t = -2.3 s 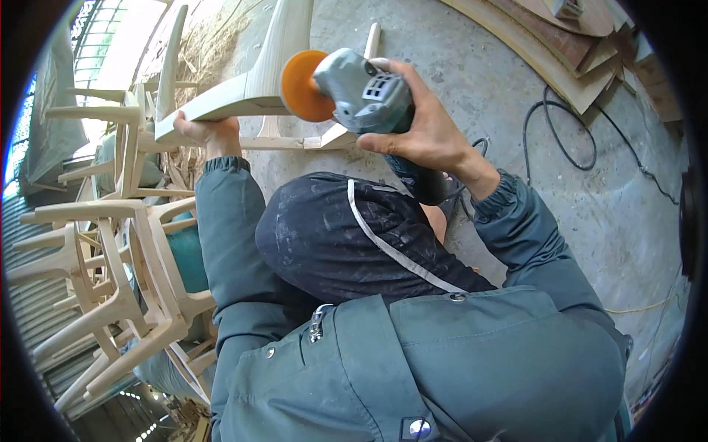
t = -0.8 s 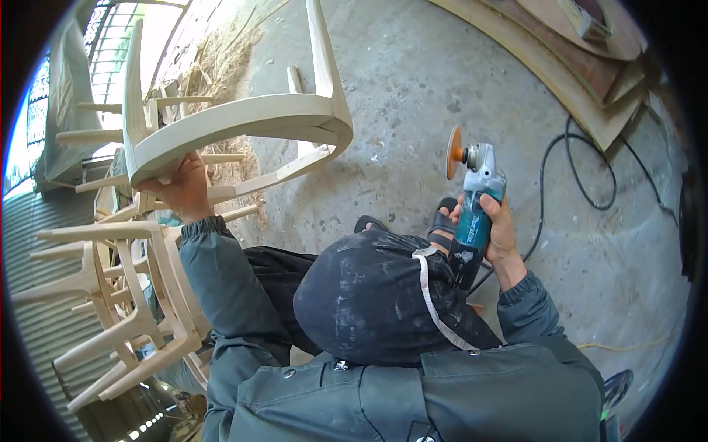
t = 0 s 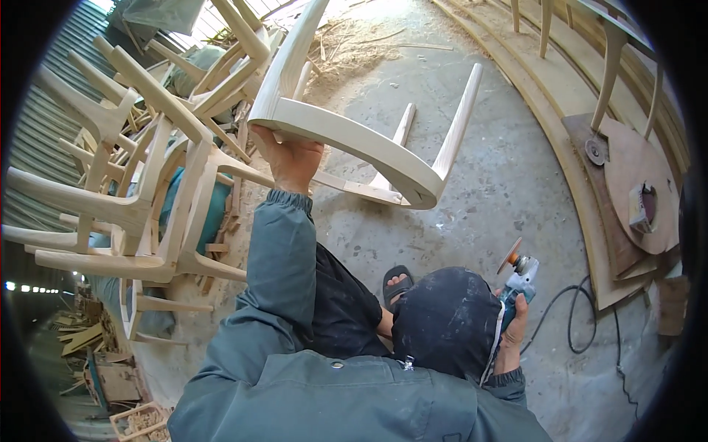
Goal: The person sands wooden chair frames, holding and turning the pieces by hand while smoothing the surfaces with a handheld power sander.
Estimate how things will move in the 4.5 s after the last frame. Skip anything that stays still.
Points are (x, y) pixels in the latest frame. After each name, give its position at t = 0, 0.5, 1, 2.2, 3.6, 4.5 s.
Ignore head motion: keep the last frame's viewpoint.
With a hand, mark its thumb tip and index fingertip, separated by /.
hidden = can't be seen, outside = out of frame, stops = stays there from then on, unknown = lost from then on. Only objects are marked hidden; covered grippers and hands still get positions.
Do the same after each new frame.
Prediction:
pale wooden chair frame: (360, 144) (365, 135) (447, 182) (380, 181) (364, 166) (537, 112)
teal power sander with orange disc: (515, 287) (521, 298) hidden hidden (549, 301) (541, 357)
left hand: (247, 130)/(280, 106) (242, 106)/(276, 85) outside (448, 14)/(479, 27) (301, 70)/(305, 78) (575, 52)/(559, 66)

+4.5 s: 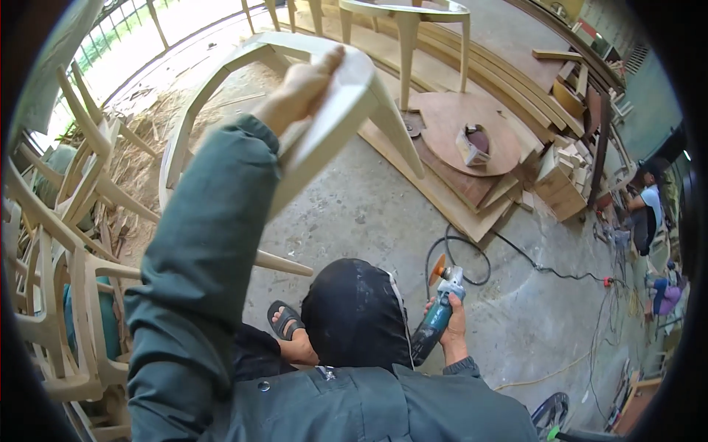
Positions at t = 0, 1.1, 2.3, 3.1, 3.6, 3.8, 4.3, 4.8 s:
pale wooden chair frame: (321, 122) (310, 209) (327, 206) (333, 183) (327, 86) (338, 68) (391, 72) (401, 66)
teal power sander with orange disc: (442, 304) (440, 302) (515, 318) (466, 351) hidden hidden hidden hidden
left hand: (340, 58)/(333, 76) (174, 182)/(177, 178) (225, 187)/(225, 180) (260, 207)/(249, 193) (307, 110)/(280, 96) (311, 111)/(278, 93) (326, 217)/(316, 211) (319, 225)/(315, 224)
right hand: (453, 295)/(439, 294) (468, 286)/(447, 288) (512, 329)/(525, 319) (473, 361)/(485, 351) (395, 126)/(392, 65) (391, 98)/(376, 58) (447, 84)/(440, 64) (468, 97)/(465, 81)

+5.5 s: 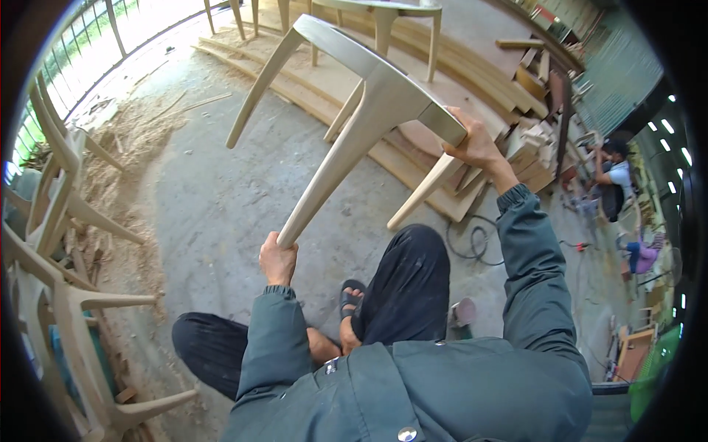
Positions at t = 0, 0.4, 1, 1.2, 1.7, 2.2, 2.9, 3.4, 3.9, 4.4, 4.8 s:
pale wooden chair frame: (376, 105) (330, 153) (297, 200) (302, 198) (302, 198) (302, 198) (302, 198) (302, 198) (302, 198) (268, 171) (302, 197)
teal power sander with orange disc: (461, 318) (461, 318) (461, 318) (461, 318) (468, 321) (462, 311) (577, 291) (244, 347) (227, 337) (196, 338) (199, 371)
left hand: (293, 242)/(286, 239) (282, 226)/(267, 213) (243, 248)/(218, 234) (217, 239)/(199, 228) (211, 236)/(202, 227) (284, 251)/(242, 239) (456, 305)/(437, 263) (439, 300)/(411, 258) (408, 314)/(389, 270) (218, 232)/(249, 201) (218, 230)/(249, 200)
right hand: (447, 143)/(444, 108) (381, 177)/(381, 139) (433, 231)/(444, 209) (450, 293)/(473, 281) (445, 342)/(471, 327) (451, 311)/(456, 306) (489, 253)/(452, 213) (439, 240)/(457, 195) (360, 266)/(385, 182) (285, 287)/(281, 208) (363, 275)/(391, 209)

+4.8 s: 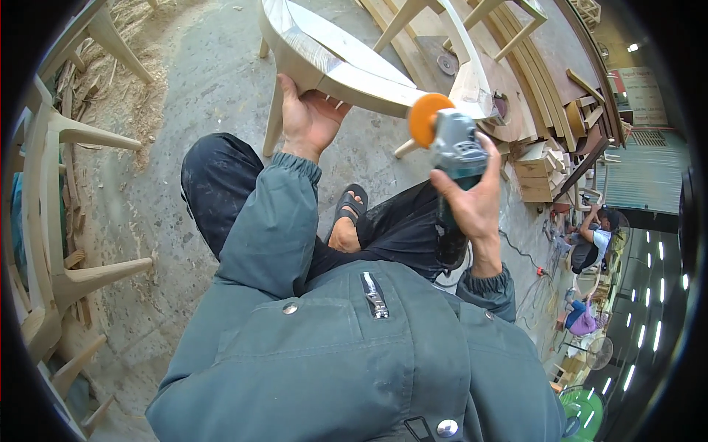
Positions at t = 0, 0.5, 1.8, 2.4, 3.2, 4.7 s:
pale wooden chair frame: (365, 86) (370, 75) (363, 93) (330, 75) (302, 94) (298, 94)
teal power sander with orange disc: (456, 166) (455, 143) (551, 169) (548, 171) (500, 165) (438, 161)
left hand: (279, 75)/(323, 62) (265, 77)/(302, 56) (275, 65)/(314, 40) (237, 33)/(295, 12) (205, 55)/(241, 52) (237, 55)/(234, 59)
right hand: (432, 174)/(477, 133) (378, 171)/(427, 115) (470, 169)/(500, 148) (457, 175)/(491, 140) (418, 170)/(457, 120) (380, 205)/(412, 135)

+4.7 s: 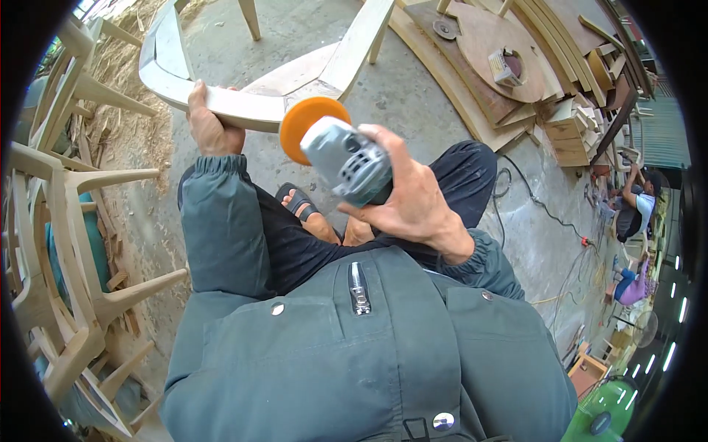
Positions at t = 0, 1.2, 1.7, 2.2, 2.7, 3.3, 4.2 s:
pale wooden chair frame: (277, 99) (316, 63) (322, 66) (351, 38) (271, 80) (268, 87) (294, 72)
teal power sander with orange disc: (354, 166) (347, 112) (474, 65) (487, 114) (466, 143) (402, 126) (342, 145)
left hand: (199, 86)/(203, 86) (184, 51)/(197, 54) (179, 53)/(194, 55) (352, 67)/(332, 37) (212, 102)/(188, 72) (223, 79)/(214, 83) (219, 55)/(226, 56)
right hand: (352, 207)/(372, 124) (341, 157)/(372, 79) (463, 44)/(479, 38) (502, 89)/(491, 85) (451, 138)/(484, 97) (386, 163)/(420, 94) (339, 189)/(359, 105)

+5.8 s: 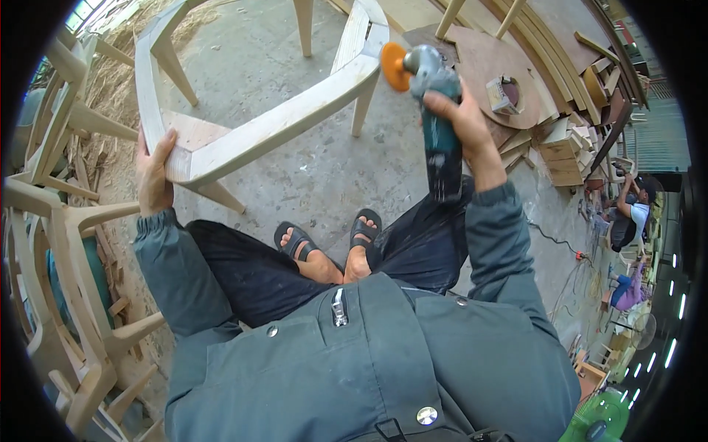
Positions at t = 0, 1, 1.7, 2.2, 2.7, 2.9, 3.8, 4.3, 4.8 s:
pale wooden chair frame: (277, 124) (235, 162) (243, 157) (234, 156) (258, 140) (276, 132) (273, 144) (256, 145) (258, 151)
teal power sander with orange disc: (438, 110) (337, 218) (388, 135) (405, 169) (280, 230) (291, 217) (430, 95) (414, 145) (393, 122)
left hand: (169, 133)/(157, 118) (153, 177)/(133, 182) (161, 189)/(130, 202) (131, 166)/(136, 168) (140, 139)/(153, 137) (138, 147)/(150, 143) (133, 150)/(146, 147) (125, 159)/(136, 152) (120, 162)/(132, 156)
right hand: (420, 102)/(431, 77) (338, 257)/(350, 178) (374, 165)/(388, 99) (388, 195)/(409, 126) (302, 262)/(300, 191) (307, 256)/(315, 182) (422, 79)/(420, 67) (402, 177)/(425, 108) (381, 159)/(397, 92)

